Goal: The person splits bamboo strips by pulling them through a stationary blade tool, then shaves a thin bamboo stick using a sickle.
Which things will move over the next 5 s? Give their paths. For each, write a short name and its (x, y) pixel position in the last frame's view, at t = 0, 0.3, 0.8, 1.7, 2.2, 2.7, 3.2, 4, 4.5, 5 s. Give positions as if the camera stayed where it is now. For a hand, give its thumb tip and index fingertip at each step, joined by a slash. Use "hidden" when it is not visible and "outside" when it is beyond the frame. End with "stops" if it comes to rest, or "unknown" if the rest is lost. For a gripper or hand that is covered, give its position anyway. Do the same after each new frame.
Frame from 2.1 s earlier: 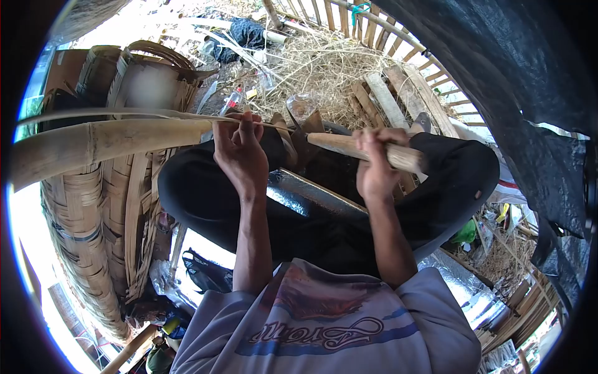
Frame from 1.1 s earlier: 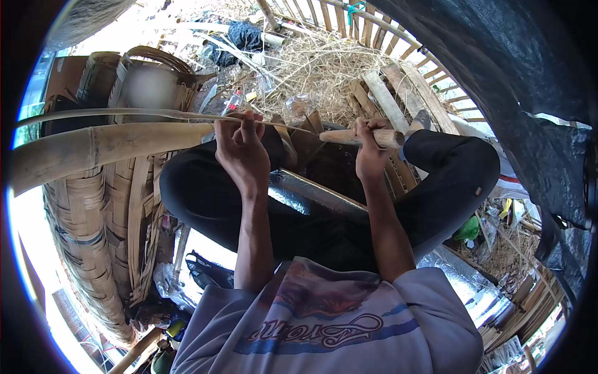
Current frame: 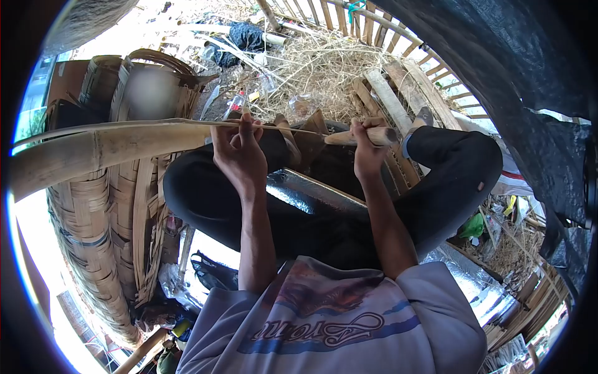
sickle with wooden handle: (338, 138) (323, 152) (320, 152) (324, 152) (343, 149) (340, 147) (337, 143) (337, 147) (341, 144) (336, 147)
right hand: (354, 124)/(364, 129) (369, 159)/(391, 162) (357, 164)/(377, 166) (334, 148)/(347, 153) (332, 140)/(340, 146) (347, 133)/(353, 139) (353, 133)/(361, 139) (350, 137)/(358, 142) (358, 131)/(367, 133) (347, 136)/(355, 142)

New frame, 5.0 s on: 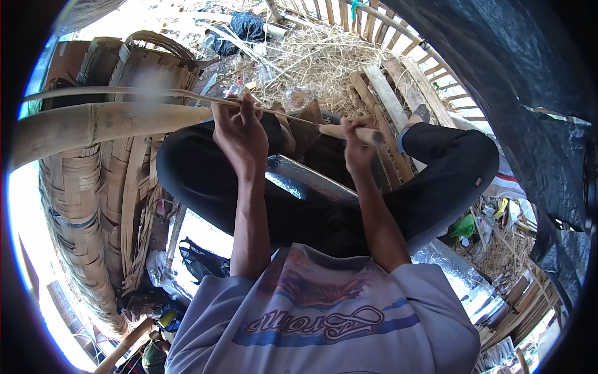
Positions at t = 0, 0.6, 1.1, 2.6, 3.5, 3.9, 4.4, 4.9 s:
thin bamboo stick: (201, 97) (198, 98) (200, 95) (204, 94) (204, 91) (202, 93) (207, 74) (223, 47)
left hand: (249, 96)/(243, 102) (246, 94)/(239, 96) (248, 95)/(239, 91) (249, 92)/(247, 96) (248, 91)/(245, 95) (247, 91)/(245, 94) (270, 92)/(266, 95) (294, 93)/(288, 94)
right hand: (345, 121)/(353, 127) (352, 116)/(361, 120) (346, 120)/(355, 124) (375, 132)/(396, 141) (347, 115)/(360, 121) (354, 111)/(363, 115) (334, 120)/(341, 122) (346, 118)/(356, 119)

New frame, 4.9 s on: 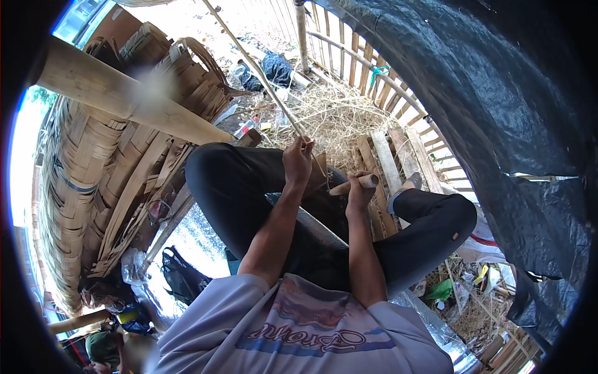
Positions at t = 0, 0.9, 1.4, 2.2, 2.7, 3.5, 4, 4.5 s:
thin bamboo stick: (266, 85) (272, 75) (237, 77) (245, 83) (242, 88) (232, 91) (239, 89) (233, 93)
sickle with wooden handle: (341, 189) (336, 178) (329, 179) (359, 170) (334, 165) (331, 169) (326, 170) (334, 174)
left hand: (313, 142)/(308, 142) (330, 154)/(327, 152) (256, 81)/(254, 76) (275, 100)/(272, 104) (270, 99)/(263, 105) (264, 95)/(256, 102) (263, 99)/(258, 104) (259, 97)/(256, 101)
right hand: (351, 173)/(358, 175) (326, 173)/(329, 173) (316, 175)/(319, 177) (390, 155)/(398, 160) (368, 162)/(383, 163) (345, 160)/(355, 164) stops

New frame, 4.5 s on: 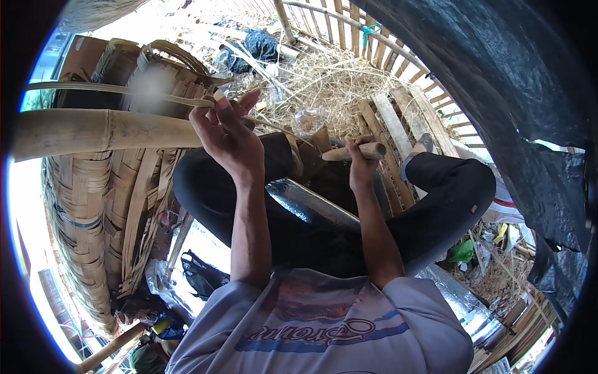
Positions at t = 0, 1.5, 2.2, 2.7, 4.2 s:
thin bamboo stick: (192, 101) (217, 104) (250, 86) (253, 98) (250, 101)
left hand: (223, 98)/(222, 101) (239, 109)/(248, 113) (276, 108)/(282, 117) (285, 118)/(284, 124) (282, 120)/(278, 126)
right hand: (349, 141)/(359, 144) (336, 149)/(345, 150) (340, 149)/(348, 151) (351, 148)/(355, 146) (342, 147)/(346, 146)

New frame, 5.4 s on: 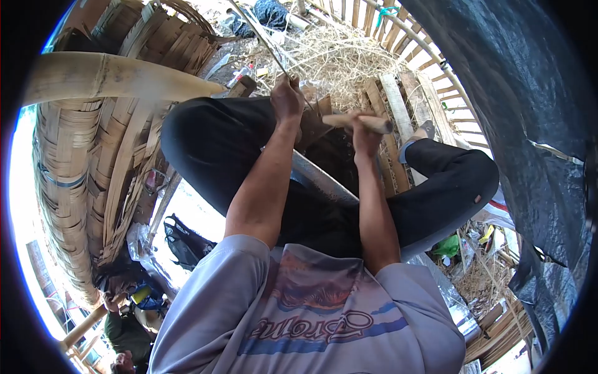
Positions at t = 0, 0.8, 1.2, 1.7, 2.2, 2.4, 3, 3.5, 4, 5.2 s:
right hand: (348, 114)/(353, 115) (363, 107)/(366, 108) (357, 107)/(362, 109) (357, 111)/(362, 114) (358, 108)/(363, 111) (353, 111)/(357, 113) (348, 114)/(352, 116) (359, 107)/(362, 110) (354, 109)/(357, 112) (359, 109)/(363, 111)

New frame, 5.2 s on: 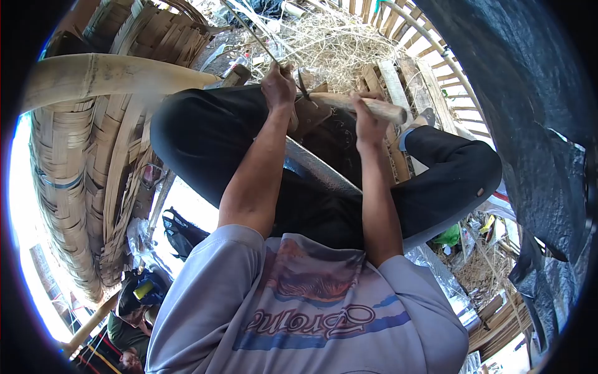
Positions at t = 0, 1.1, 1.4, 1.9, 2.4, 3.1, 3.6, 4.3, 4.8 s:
thin bamboo stick: (263, 45) (272, 43) (273, 43) (271, 44) (268, 43) (273, 41) (276, 42) (276, 43) (263, 44)
sickle with wooden handle: (334, 99) (333, 107) (336, 103) (335, 114) (337, 106) (340, 102) (337, 101) (338, 99) (333, 112)
left hand: (288, 67)/(281, 71) (296, 64)/(290, 70) (295, 66)/(290, 70) (296, 64)/(290, 69) (292, 65)/(285, 68) (296, 63)/(291, 68) (299, 67)/(292, 72) (300, 63)/(294, 68) (291, 65)/(288, 69)
right hand: (355, 95)/(359, 97) (347, 101)/(350, 102) (353, 97)/(356, 100) (346, 103)/(349, 105) (351, 101)/(353, 101) (356, 95)/(360, 95) (353, 96)/(354, 99) (360, 94)/(362, 96) (343, 105)/(347, 108)

